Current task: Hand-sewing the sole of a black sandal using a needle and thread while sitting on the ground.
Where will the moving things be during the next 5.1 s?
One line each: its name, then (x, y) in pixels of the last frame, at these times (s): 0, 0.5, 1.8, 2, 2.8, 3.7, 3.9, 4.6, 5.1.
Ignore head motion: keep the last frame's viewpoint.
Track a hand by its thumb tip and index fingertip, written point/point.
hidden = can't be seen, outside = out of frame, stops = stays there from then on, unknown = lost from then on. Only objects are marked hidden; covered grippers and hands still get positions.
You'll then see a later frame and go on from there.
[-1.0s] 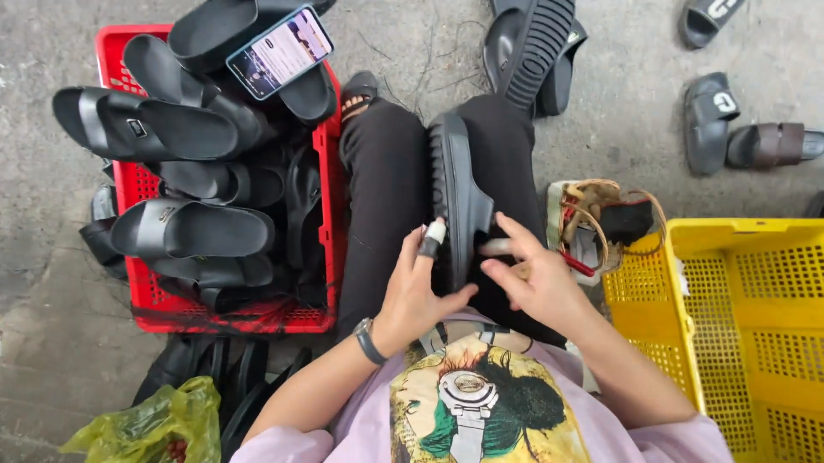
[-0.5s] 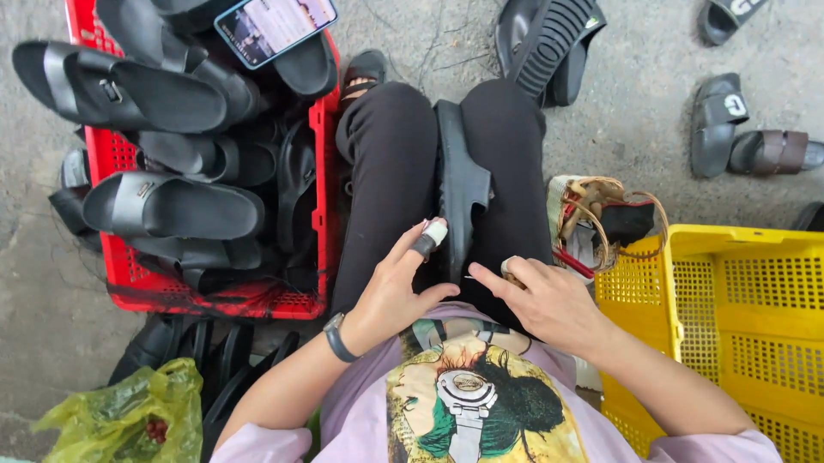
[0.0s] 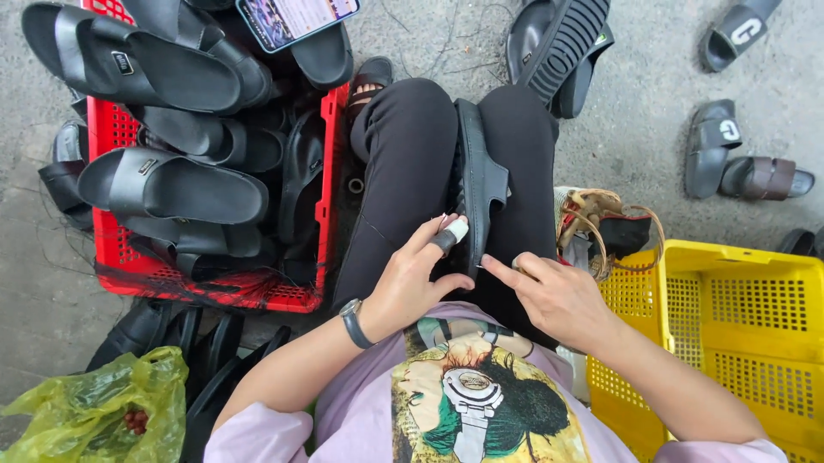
black sandal with ridged sole: (479, 186) (477, 191) (489, 214) (489, 214) (489, 214) (489, 214) (489, 214) (489, 214) (481, 190)
wooden-handled sewing awl: (520, 269) hidden (504, 296) (539, 312) hidden hidden hidden (523, 268) (503, 283)
thin black thread: (384, 239) hidden (388, 289) (389, 290) (389, 297) (425, 264) (417, 263) (430, 236) hidden
left hand: (476, 282)/(461, 222) (488, 287)/(468, 233) (455, 349)/(455, 250) (445, 375)/(455, 247) (467, 351)/(469, 331) (342, 242)/(341, 234) (303, 221)/(305, 218) (359, 269)/(350, 263) (483, 283)/(450, 252)
right hand: (522, 280)/(480, 257) (511, 283)/(480, 252) (480, 308)/(487, 285) (436, 326)/(442, 288) (484, 297)/(487, 295) (800, 292)/(808, 259) (823, 260)/(806, 241) (516, 280)/(490, 256) (506, 280)/(483, 259)

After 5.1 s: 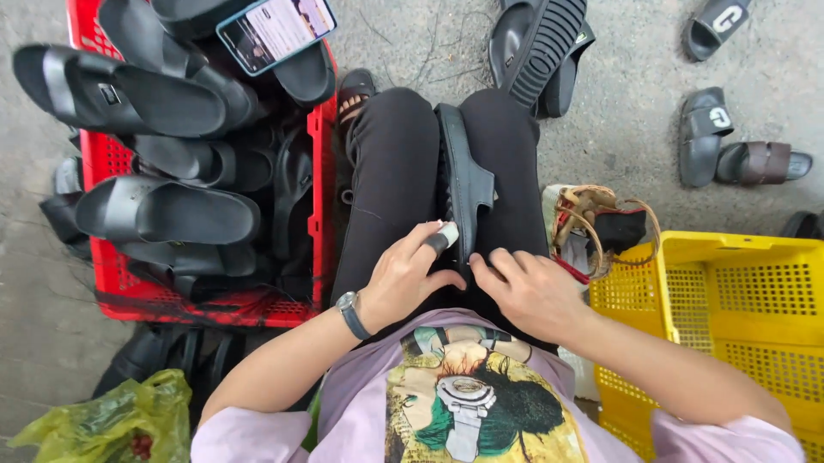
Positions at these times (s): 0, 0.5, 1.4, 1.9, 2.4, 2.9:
black sandal with ridged sole: (463, 186) (456, 216) (465, 213) stops
wooden-handled sewing awl: (492, 279) (476, 294) (496, 319) (509, 336) (508, 310) hidden
thin black thread: hidden hidden (387, 276) (393, 262) (445, 248) (498, 234)
left hand: (471, 279)/(438, 250) (441, 309)/(420, 301) (467, 317)/(469, 311) (473, 336)/(473, 316) (453, 293)/(427, 303) (423, 175)/(420, 218)
right hand: (495, 276)/(470, 256) (478, 307)/(476, 295) (509, 326)/(495, 288) (504, 349)/(505, 331) (521, 316)/(511, 278) (483, 296)/(473, 284)

